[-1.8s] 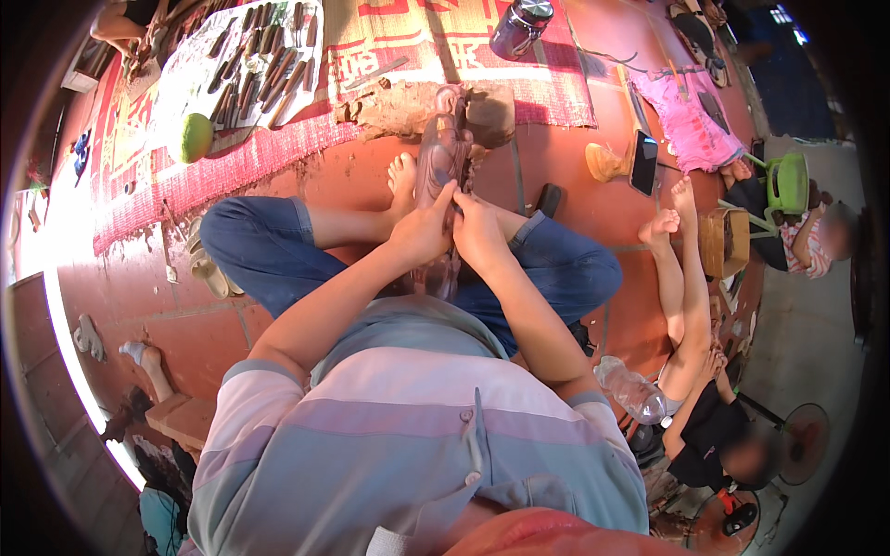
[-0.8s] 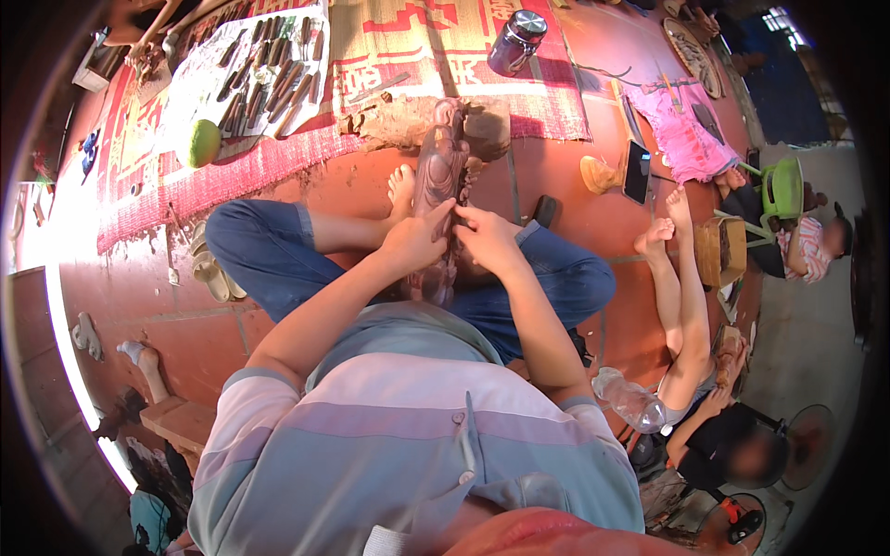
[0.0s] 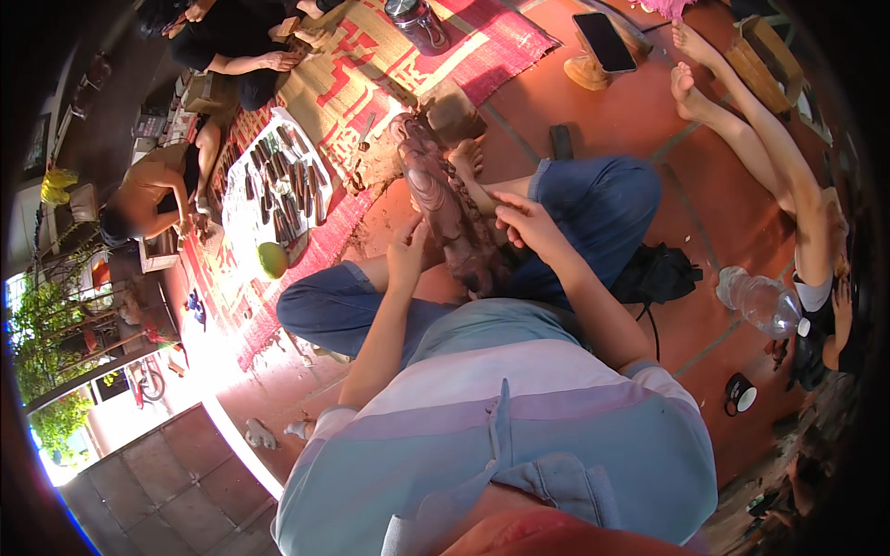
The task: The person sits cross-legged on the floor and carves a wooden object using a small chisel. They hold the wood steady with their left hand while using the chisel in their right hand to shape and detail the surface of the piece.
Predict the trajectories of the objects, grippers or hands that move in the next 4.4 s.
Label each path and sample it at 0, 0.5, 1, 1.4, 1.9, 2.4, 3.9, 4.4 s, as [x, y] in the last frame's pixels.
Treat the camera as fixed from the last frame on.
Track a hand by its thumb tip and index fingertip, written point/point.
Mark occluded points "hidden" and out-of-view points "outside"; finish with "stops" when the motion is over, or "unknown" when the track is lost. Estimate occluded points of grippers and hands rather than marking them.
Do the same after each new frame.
carved wooden statue: [448, 206] [448, 206] [448, 206] [431, 190] stops
flat metal chisel: [512, 208] [450, 244] [466, 210] [462, 209] [455, 219] [457, 215] [507, 197] [479, 212]
left hand: [424, 227]/[420, 218] [409, 229]/[427, 228] [432, 217]/[437, 208] [454, 240]/[434, 192] [450, 245]/[430, 194] [451, 246]/[431, 197] [462, 256]/[465, 233] [458, 231]/[441, 185]
right hand: [498, 213]/[487, 197] [458, 257]/[444, 235] [452, 217]/[454, 211] [443, 211]/[447, 206] [434, 209]/[440, 207] [437, 210]/[443, 206] [480, 190]/[484, 190] [453, 203]/[456, 200]

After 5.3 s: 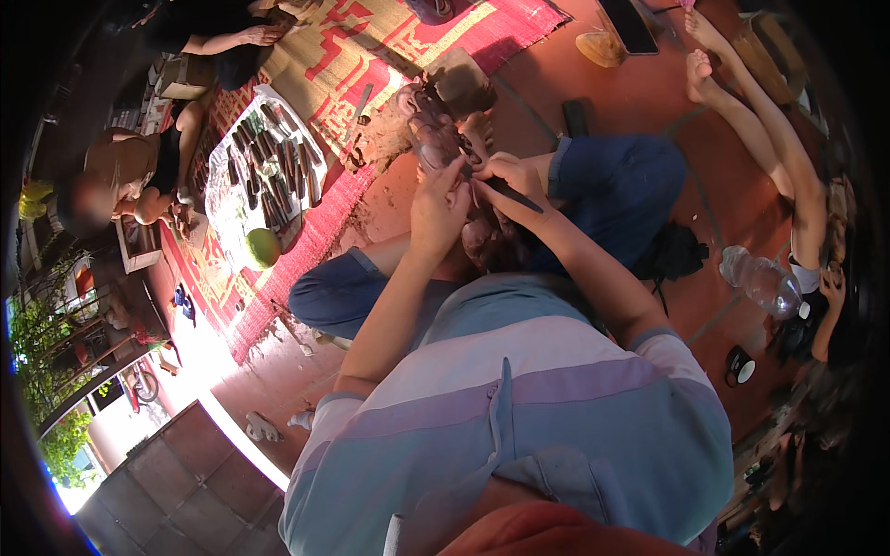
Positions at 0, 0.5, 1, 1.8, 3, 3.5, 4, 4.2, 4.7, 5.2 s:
flat metal chisel: [508, 192] [518, 184] [517, 189] [519, 198] [506, 155] [506, 142] [545, 151] [517, 171] [529, 155] [525, 146]
left hand: [463, 193]/[453, 151] [451, 247]/[442, 224] [475, 235]/[439, 204] [469, 233]/[473, 219] [485, 231]/[444, 199] [485, 230]/[444, 198] [482, 220]/[444, 173] [485, 227]/[442, 200] stops
right hand: [481, 185]/[483, 180] [485, 176]/[488, 174] [485, 186]/[488, 184] [474, 177]/[474, 172] [460, 169]/[465, 165] [465, 163]/[470, 161] [491, 162]/[496, 157] [470, 181]/[477, 177] [479, 169]/[485, 168] [479, 172]/[487, 169]

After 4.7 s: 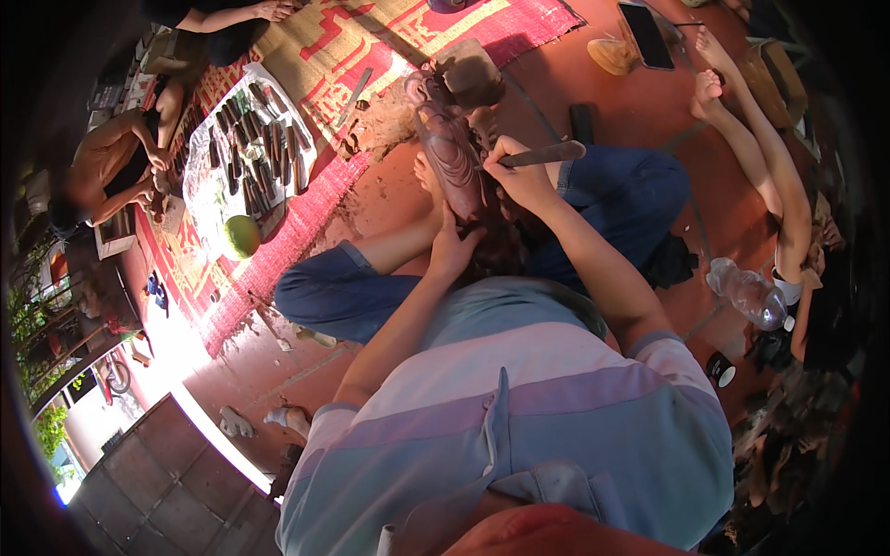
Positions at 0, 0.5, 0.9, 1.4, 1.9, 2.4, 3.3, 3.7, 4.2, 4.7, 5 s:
flat metal chisel: [537, 156] [533, 146] [525, 158] [534, 144] [539, 168] [528, 151] [519, 147] [533, 129] [514, 129] [517, 126] [626, 125]
left hand: [483, 231]/[442, 199] [483, 230]/[442, 198] [483, 232]/[441, 198] [483, 231]/[441, 197] [481, 232]/[446, 200] [481, 232]/[446, 198] [482, 230]/[439, 196] [481, 231]/[438, 197] [481, 232]/[442, 195] [480, 229]/[438, 193] [484, 221]/[442, 181]
right hand: [483, 166]/[490, 165] [483, 169]/[492, 166] [474, 177]/[482, 174] [479, 166]/[485, 163] [476, 169]/[486, 171] [474, 163]/[481, 164] [471, 166]/[479, 163] [480, 156]/[485, 153] [470, 163]/[475, 160] [479, 156]/[482, 153] [582, 112]/[588, 106]

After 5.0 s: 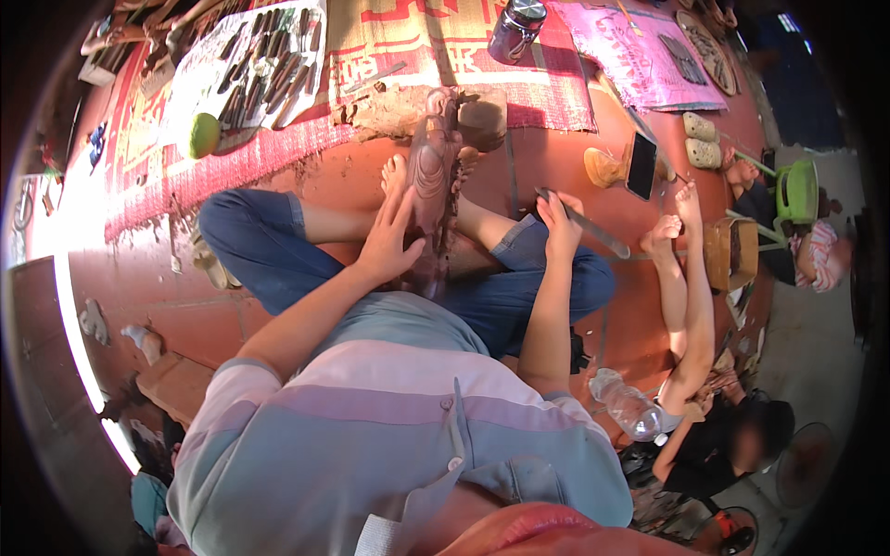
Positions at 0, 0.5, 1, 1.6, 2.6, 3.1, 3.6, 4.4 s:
flat metal chisel: [584, 224] [586, 227] [583, 214] [492, 218] [450, 267] [452, 270] [455, 256] [456, 255]
left hand: [423, 240]/[411, 185] [369, 260]/[379, 236] [366, 252]/[366, 238] [419, 174]/[435, 186] [422, 304]/[434, 267] [450, 305]/[454, 255] [450, 290]/[447, 247] [448, 296]/[447, 251]
right hand: [554, 195]/[562, 193] [557, 201]/[567, 203] [554, 193]/[558, 197] [474, 210]/[465, 199] [462, 290]/[457, 270] [463, 287]/[458, 265] [463, 272]/[455, 259] [464, 270]/[458, 257]

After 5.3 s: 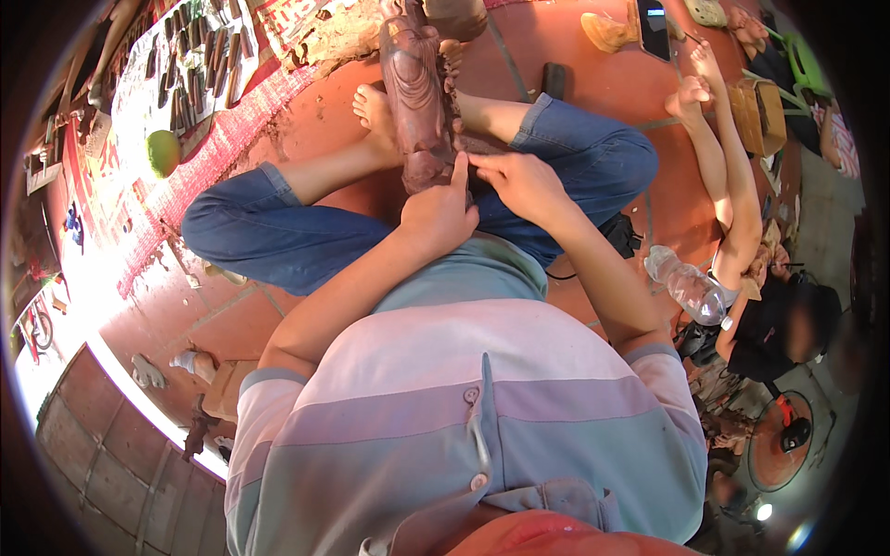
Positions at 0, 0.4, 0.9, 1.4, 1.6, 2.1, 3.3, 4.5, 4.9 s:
flat metal chisel: [470, 163] [472, 176] [466, 182] [467, 181] [463, 165] [461, 159] [462, 157] [461, 181] [468, 160]

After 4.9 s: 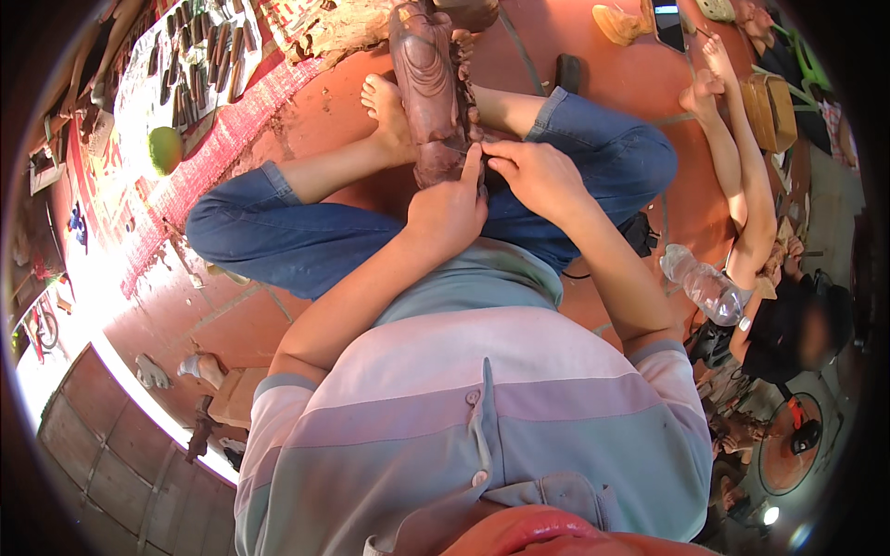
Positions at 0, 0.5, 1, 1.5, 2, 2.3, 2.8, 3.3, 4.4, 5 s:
flat metal chisel: [484, 152] [491, 159] [495, 169] [491, 172] [488, 157] [487, 158] [502, 193] [529, 175] [474, 160] [462, 152]
left hand: [482, 207]/[471, 153] [486, 210]/[479, 158] [492, 218]/[483, 163] [490, 218]/[483, 160] [486, 214]/[475, 154] [485, 215]/[473, 155] [482, 205]/[489, 184] [483, 215]/[480, 163] [427, 166]/[438, 130] unknown
right hand: [496, 172]/[488, 162] [501, 173]/[493, 165] [507, 178]/[500, 168] [503, 177]/[497, 167] [498, 166]/[492, 158] [497, 166]/[491, 158] [511, 203]/[496, 192] [499, 168]/[506, 171] [446, 170]/[461, 167] [440, 163]/[452, 163]

